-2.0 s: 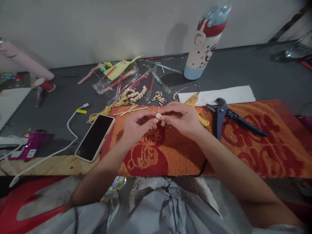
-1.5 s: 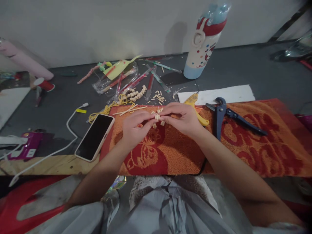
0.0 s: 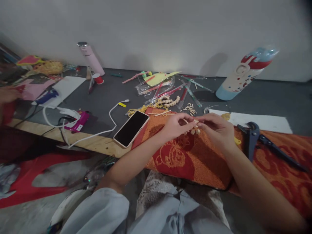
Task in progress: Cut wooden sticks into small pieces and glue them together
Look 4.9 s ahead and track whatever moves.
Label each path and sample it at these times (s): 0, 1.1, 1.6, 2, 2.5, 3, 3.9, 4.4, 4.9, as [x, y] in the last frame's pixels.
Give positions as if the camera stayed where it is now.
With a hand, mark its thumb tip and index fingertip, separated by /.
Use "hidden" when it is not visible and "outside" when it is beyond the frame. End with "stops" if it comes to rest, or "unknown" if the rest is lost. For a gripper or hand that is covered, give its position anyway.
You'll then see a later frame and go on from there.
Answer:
small bundle of glued wooden stick pieces: [196, 122] [193, 122] [195, 119] [193, 115] [198, 122] [199, 120] [203, 118] [198, 120] [199, 121]
left hand: [202, 124]/[194, 123] [194, 123]/[190, 123] [196, 119]/[191, 118] [194, 114]/[189, 117] [200, 120]/[195, 125] [201, 124]/[195, 125] [174, 109]/[177, 103] [184, 112]/[184, 106] [197, 122]/[196, 120]
right hand: [196, 124]/[196, 120] [196, 123]/[193, 122] [199, 121]/[201, 123] [199, 122]/[197, 121] [198, 122]/[196, 121] [198, 120]/[198, 120] [202, 119]/[202, 120] [197, 122]/[197, 122] [198, 122]/[196, 121]

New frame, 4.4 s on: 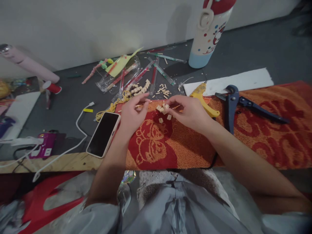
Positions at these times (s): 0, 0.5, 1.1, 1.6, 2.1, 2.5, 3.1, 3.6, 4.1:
small bundle of glued wooden stick pieces: [166, 107] [164, 109] [164, 111] [164, 113] stops
left hand: [149, 102]/[149, 94] [163, 111]/[162, 108] [165, 114]/[163, 111] [163, 116]/[165, 114] [164, 116]/[164, 116] [163, 115]/[164, 114] [164, 116]/[164, 117] stops
right hand: [165, 110]/[166, 109] [162, 112]/[162, 109] [164, 113]/[161, 110] [165, 114]/[163, 113] [166, 114]/[164, 114] [164, 116]/[163, 112] [163, 117]/[164, 115] stops

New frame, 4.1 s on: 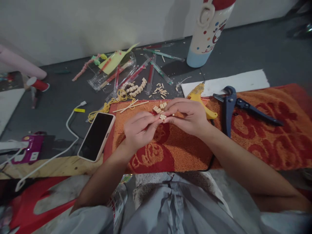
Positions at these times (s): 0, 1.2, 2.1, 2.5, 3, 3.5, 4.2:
small bundle of glued wooden stick pieces: [163, 117] [163, 116] [160, 111] [159, 110] [159, 111] [161, 112] [160, 110]
left hand: [163, 120]/[162, 122] [160, 118]/[161, 116] [160, 115]/[160, 113] [158, 113]/[159, 114] [158, 113]/[157, 114] [159, 114]/[157, 116] [158, 112]/[159, 112]
right hand: [161, 122]/[163, 119] [161, 119]/[159, 115] [160, 114]/[160, 111] [159, 114]/[159, 111] [158, 115]/[160, 111] [158, 115]/[160, 113] [159, 113]/[159, 110]

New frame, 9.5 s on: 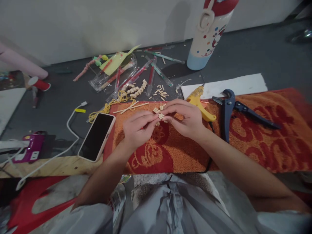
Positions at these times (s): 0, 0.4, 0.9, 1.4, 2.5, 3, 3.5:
left hand: [160, 119]/[160, 119] [160, 117]/[158, 117] [159, 119]/[160, 117] [158, 119]/[160, 122] [160, 115]/[155, 120] [143, 102]/[144, 104] [149, 106]/[147, 104]
right hand: [162, 117]/[160, 117] [162, 114]/[159, 113] [160, 117]/[158, 116] [162, 118]/[158, 117] [159, 119]/[155, 117] [157, 118]/[158, 117] [169, 102]/[171, 99]

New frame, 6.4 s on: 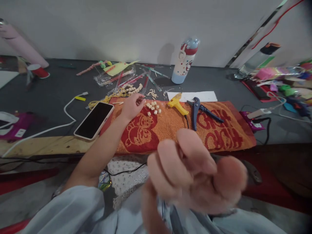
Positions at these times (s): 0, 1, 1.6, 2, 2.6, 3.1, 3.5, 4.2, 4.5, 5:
small bundle of glued wooden stick pieces: hidden [151, 105] [152, 103] [152, 102] [153, 102] [153, 99] [154, 100] [154, 101] [154, 101] [136, 90]
left hand: [144, 101]/[145, 98] [148, 106]/[151, 101] [150, 106]/[149, 94] [151, 105]/[151, 100] [151, 104]/[154, 104] [153, 98]/[153, 101] [154, 98]/[154, 103] [155, 100]/[155, 101] [155, 101]/[154, 102] [137, 88]/[137, 92]
right hand: [220, 145]/[191, 170] [156, 107]/[158, 108] [152, 104]/[154, 105] [154, 103]/[154, 103] [155, 102]/[154, 103] [155, 102]/[154, 96] [154, 102]/[155, 99] [157, 100]/[157, 102] [158, 101]/[158, 104] [172, 97]/[170, 100]

